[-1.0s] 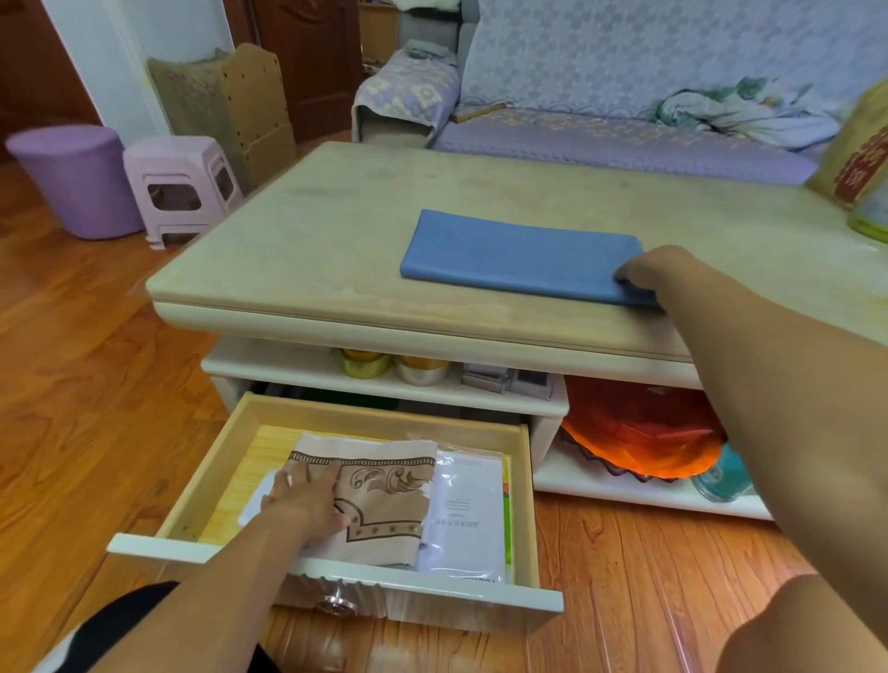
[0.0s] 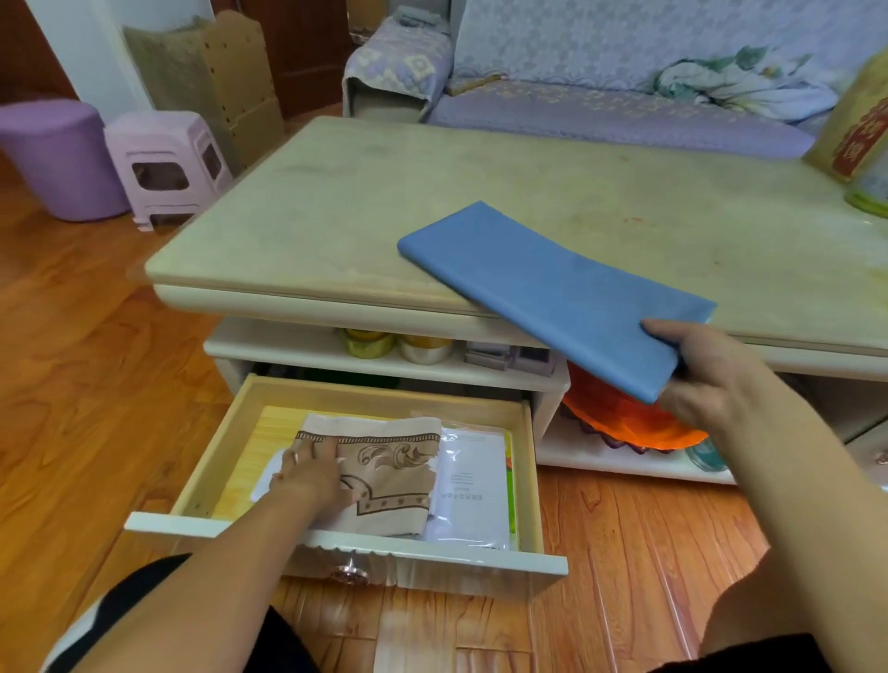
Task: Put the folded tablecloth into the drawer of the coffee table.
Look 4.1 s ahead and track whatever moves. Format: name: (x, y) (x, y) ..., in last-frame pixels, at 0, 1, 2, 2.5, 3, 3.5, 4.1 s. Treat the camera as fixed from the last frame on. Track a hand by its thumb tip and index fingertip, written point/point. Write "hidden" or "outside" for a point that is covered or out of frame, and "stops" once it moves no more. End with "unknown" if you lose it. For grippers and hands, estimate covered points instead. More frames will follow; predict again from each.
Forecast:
folded blue tablecloth: (555, 294) (332, 232) (368, 462) (367, 459) (380, 431) (386, 383) hidden
white-fronted wooden drawer: (350, 547) (350, 547) (350, 547) (350, 547) (361, 502) (383, 420) (393, 397)
left hand: (357, 491)/(330, 445) (357, 518)/(315, 493) (356, 546)/(359, 477) (326, 564)/(361, 493) (335, 513)/(370, 450) (363, 420)/(350, 400) (406, 396)/(382, 386)
right hand: (634, 324)/(621, 312) (390, 206)/(357, 173) (452, 460)/(484, 417) (401, 518)/(380, 482) (392, 459)/(392, 446) (430, 468)/(422, 442) (466, 418)/(473, 393)

